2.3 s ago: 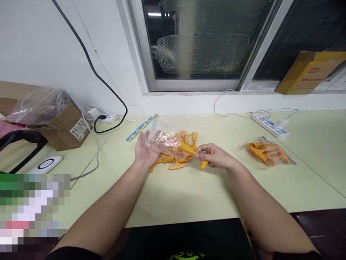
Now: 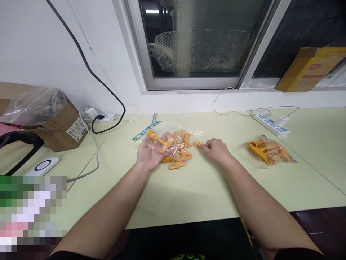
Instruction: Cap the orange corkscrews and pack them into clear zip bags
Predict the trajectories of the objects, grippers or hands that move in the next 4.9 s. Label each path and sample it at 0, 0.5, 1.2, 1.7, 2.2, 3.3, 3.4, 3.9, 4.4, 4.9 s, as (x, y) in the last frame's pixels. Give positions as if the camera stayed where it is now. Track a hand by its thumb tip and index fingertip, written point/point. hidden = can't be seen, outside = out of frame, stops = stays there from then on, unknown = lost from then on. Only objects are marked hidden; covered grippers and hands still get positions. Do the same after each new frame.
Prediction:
clear zip bag with colorful header: (167, 140) (165, 142) (166, 141) (173, 144) (178, 146) (165, 136) (165, 136) (168, 140) stops
orange T-handled corkscrew: (159, 140) (161, 141) (160, 140) (170, 146) (174, 147) (156, 138) (156, 140) (160, 141) stops
orange T-handled corkscrew: (201, 145) (208, 140) (190, 140) (179, 139) (181, 139) (165, 130) stops
orange T-handled corkscrew: hidden hidden hidden hidden hidden (187, 141) (187, 141) (188, 147) (208, 140) (215, 148)
left hand: (151, 135)/(159, 130) (150, 135)/(158, 131) (148, 135)/(157, 131) (160, 137)/(173, 134) (165, 139)/(177, 136) (143, 135)/(155, 128) (144, 135)/(157, 129) (148, 135)/(160, 129) (147, 135)/(159, 129) (145, 135)/(156, 129)
right hand: (200, 147)/(208, 152) (210, 135)/(211, 132) (193, 146)/(196, 143) (185, 148)/(184, 141) (191, 146)/(189, 141) (195, 148)/(192, 146) (190, 157)/(186, 154) (191, 155)/(191, 155) (211, 139)/(211, 139) (211, 144)/(209, 140)

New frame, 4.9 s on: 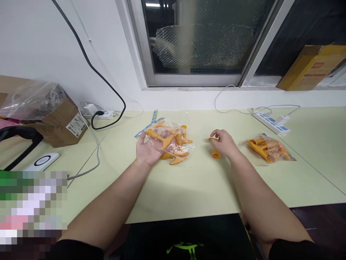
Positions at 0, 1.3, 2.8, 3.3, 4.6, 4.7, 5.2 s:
orange T-handled corkscrew: (215, 146) (215, 126) (185, 141) (181, 148) (177, 147) (176, 148) hidden
left hand: (145, 131)/(157, 126) (139, 130)/(154, 126) (141, 130)/(155, 126) (145, 131)/(156, 126) (155, 132)/(168, 130) (161, 134)/(171, 131) (173, 150)/(167, 129)
right hand: (212, 141)/(210, 138) (217, 132)/(218, 124) (189, 146)/(194, 142) (183, 152)/(187, 149) (178, 150)/(179, 146) (178, 150)/(181, 147) (181, 148)/(186, 145)

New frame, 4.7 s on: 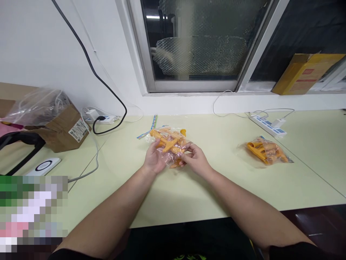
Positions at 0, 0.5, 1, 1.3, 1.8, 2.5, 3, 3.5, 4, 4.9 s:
left hand: (161, 138)/(171, 135) (173, 154)/(167, 133) (177, 154)/(178, 142) (177, 159)/(180, 146) (160, 139)/(170, 133) (152, 135)/(162, 130) (143, 134)/(162, 131) (152, 136)/(170, 135) (155, 137)/(168, 131) (154, 138)/(166, 133)
right hand: (177, 154)/(181, 150) (180, 151)/(186, 149) (176, 155)/(179, 152) (179, 156)/(176, 151) (182, 155)/(180, 153) (187, 160)/(184, 156) (179, 169)/(170, 161) (185, 148)/(180, 148) (182, 148)/(179, 146) (182, 162)/(181, 139)

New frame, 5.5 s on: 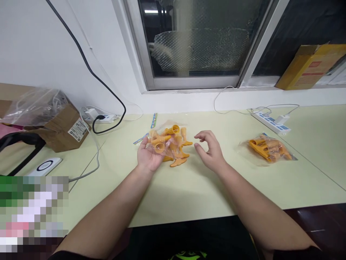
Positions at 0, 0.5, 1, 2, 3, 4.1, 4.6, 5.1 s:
clear zip bag with colorful header: (164, 139) (168, 141) (170, 145) (158, 140) (169, 144) (165, 139) (167, 138) (164, 138)
orange T-handled corkscrew: (184, 136) (191, 139) (206, 153) (189, 145) (182, 144) (174, 135) (175, 132) (173, 134)
left hand: (149, 137)/(158, 131) (152, 137)/(165, 131) (157, 139)/(169, 134) (147, 136)/(157, 127) (157, 137)/(172, 134) (151, 135)/(163, 128) (148, 135)/(163, 128) (147, 133)/(162, 128)
right hand: (197, 146)/(195, 140) (191, 149)/(193, 150) (200, 149)/(201, 144) (197, 140)/(194, 142) (185, 149)/(183, 147) (202, 145)/(197, 146) (188, 161)/(179, 156) (203, 137)/(202, 136)

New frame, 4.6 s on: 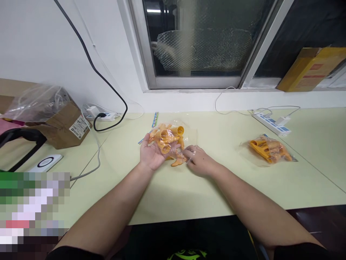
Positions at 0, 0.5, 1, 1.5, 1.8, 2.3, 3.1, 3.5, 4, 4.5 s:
orange T-handled corkscrew: hidden (201, 135) (198, 140) (188, 139) (191, 137) (186, 139) (179, 139) hidden hidden hidden
left hand: (150, 134)/(164, 127) (149, 132)/(164, 127) (147, 132)/(161, 126) (148, 132)/(164, 126) (149, 132)/(165, 127) (157, 134)/(173, 131) (166, 137)/(179, 135) (155, 133)/(168, 130) (157, 133)/(171, 130) (166, 136)/(176, 134)
right hand: (189, 161)/(180, 155) (204, 137)/(204, 136) (206, 138)/(205, 139) (193, 143)/(193, 140) (194, 142)/(195, 140) (194, 139)/(191, 138) (188, 152)/(184, 136) (185, 165)/(184, 142) (182, 162)/(179, 163) (183, 162)/(184, 151)

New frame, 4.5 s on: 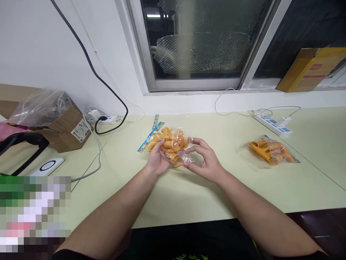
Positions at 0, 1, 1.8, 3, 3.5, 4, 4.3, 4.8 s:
clear zip bag with colorful header: (169, 142) (220, 128) hidden (241, 133) stops
clear zip bag with colorful header: (172, 122) (172, 122) (172, 122) (168, 119) (173, 138) (173, 146) (179, 138) (184, 132)
left hand: (166, 139)/(176, 136) (167, 146)/(167, 141) (155, 142)/(157, 135) (158, 129)/(150, 126) (158, 146)/(156, 139) unknown
right hand: (184, 164)/(184, 153) (233, 125)/(230, 128) unknown

